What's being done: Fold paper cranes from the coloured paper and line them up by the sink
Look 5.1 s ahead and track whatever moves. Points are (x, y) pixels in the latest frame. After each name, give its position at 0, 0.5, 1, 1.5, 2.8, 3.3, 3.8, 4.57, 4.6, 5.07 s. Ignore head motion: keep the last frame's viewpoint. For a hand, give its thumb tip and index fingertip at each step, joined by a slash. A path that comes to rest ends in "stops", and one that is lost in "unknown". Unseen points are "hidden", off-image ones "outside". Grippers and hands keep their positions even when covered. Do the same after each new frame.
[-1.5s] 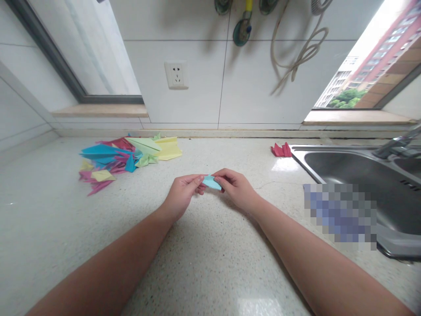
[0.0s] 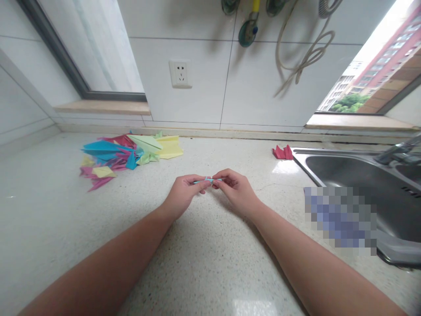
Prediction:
light blue paper crane: (209, 180) (209, 179) (205, 178) (206, 178) (207, 174) (208, 172) (211, 175) (209, 172) (209, 171) (231, 163)
left hand: (211, 183)/(211, 181) (209, 182)/(211, 180) (206, 180)/(201, 166) (207, 180)/(201, 165) (207, 179)/(206, 173) (208, 180)/(206, 177) (210, 186)/(207, 179) (206, 179)/(204, 176) (206, 179)/(204, 176) (230, 167)/(225, 166)
right hand: (214, 183)/(213, 180) (214, 183)/(215, 177) (214, 183)/(209, 182) (214, 181)/(212, 178) (214, 180)/(217, 178) (215, 179)/(218, 179) (215, 180)/(216, 178) (222, 173)/(222, 175) (225, 170)/(224, 174) (280, 156)/(276, 158)

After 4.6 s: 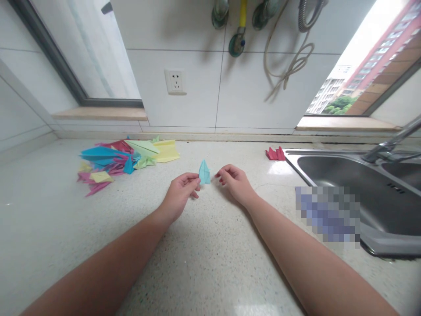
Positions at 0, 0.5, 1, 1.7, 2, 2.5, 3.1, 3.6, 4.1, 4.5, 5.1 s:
light blue paper crane: (204, 173) (223, 165) (259, 154) (263, 156) (264, 156) (263, 156) (263, 156) (259, 153) (257, 153) (260, 159) (264, 155)
left hand: (201, 180)/(200, 178) (225, 169)/(220, 168) (261, 158)/(258, 156) (264, 160)/(261, 157) (264, 159)/(261, 157) (263, 158)/(261, 157) (268, 161)/(259, 158) (259, 156)/(256, 155) (259, 157)/(255, 154) (260, 161)/(259, 160) (265, 159)/(265, 161)
right hand: (219, 171)/(219, 175) (272, 157)/(268, 159) (291, 163)/(287, 163) (286, 161)/(281, 161) (284, 161)/(279, 161) (277, 159)/(273, 161) (278, 159)/(273, 161) unknown

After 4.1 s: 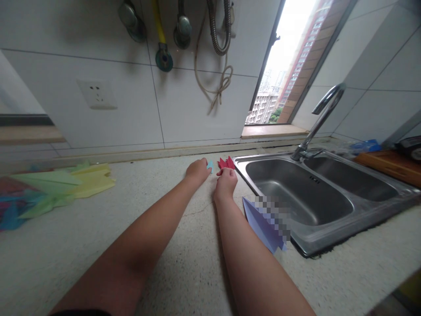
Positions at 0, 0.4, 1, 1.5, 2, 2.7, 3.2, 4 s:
light blue paper crane: (210, 164) (213, 170) (216, 165) (218, 168) (218, 165) stops
left hand: (210, 169)/(206, 166) (211, 172)/(211, 171) (215, 170)/(216, 171) (218, 171)/(218, 166) (219, 172)/(218, 171) (211, 177)/(204, 168) (164, 239)/(168, 210) (150, 241)/(162, 215)
right hand: (224, 170)/(221, 171) (226, 170)/(224, 171) (233, 173)/(231, 172) (232, 172)/(231, 172) (232, 172)/(231, 172) (219, 169)/(218, 172) (194, 177)/(193, 181) (217, 164)/(226, 160)

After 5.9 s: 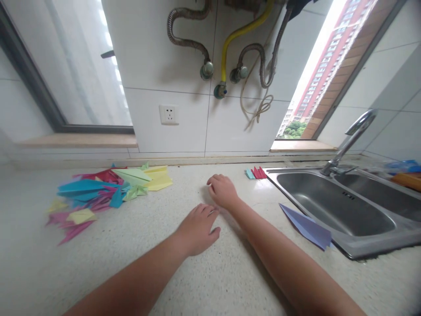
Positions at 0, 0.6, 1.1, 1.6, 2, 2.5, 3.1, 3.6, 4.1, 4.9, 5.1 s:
light green paper crane: (135, 191) (135, 191) (135, 191) (135, 191) (146, 195) (161, 201) (202, 209) (203, 217) (203, 220) (210, 222) (210, 243)
left hand: (220, 228)/(220, 213) (211, 226)/(216, 209) (198, 214)/(199, 204) (172, 198)/(172, 192) (142, 200)/(142, 189) (161, 210)/(161, 200) (211, 219)/(202, 206) (204, 223)/(198, 213) (203, 223)/(199, 213) (206, 233)/(203, 210) (207, 232)/(206, 214)
right hand: (212, 186)/(210, 186) (198, 206)/(194, 206) (195, 197)/(190, 195) (200, 189)/(194, 191) (198, 192)/(194, 194) (195, 195)/(193, 196) (203, 196)/(201, 198) (208, 216)/(207, 208) (208, 222)/(207, 213) (212, 217)/(208, 213) (209, 220)/(207, 217)

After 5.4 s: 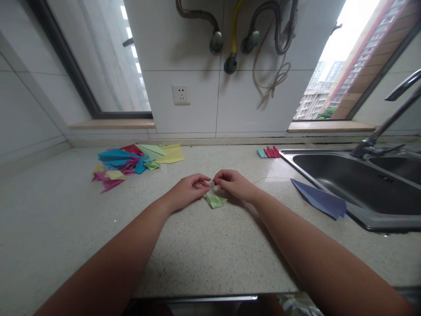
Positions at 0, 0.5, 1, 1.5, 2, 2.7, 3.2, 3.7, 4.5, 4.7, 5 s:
light green paper crane: (214, 200) (216, 201) (213, 185) (210, 182) (209, 180) (208, 177) (207, 172) (207, 172) (207, 178) stops
left hand: (209, 191)/(211, 182) (212, 203)/(212, 199) (205, 188)/(203, 187) (209, 186)/(207, 179) (209, 183)/(207, 182) (206, 177)/(205, 174) (205, 177)/(205, 172) (206, 179)/(204, 169) (208, 182)/(207, 180) stops
right hand: (215, 181)/(214, 183) (214, 197)/(215, 193) (214, 196)/(213, 181) (211, 187)/(210, 179) (210, 180)/(210, 178) (213, 175)/(214, 171) (213, 174)/(214, 169) (213, 176)/(213, 169) (209, 181)/(212, 180) stops

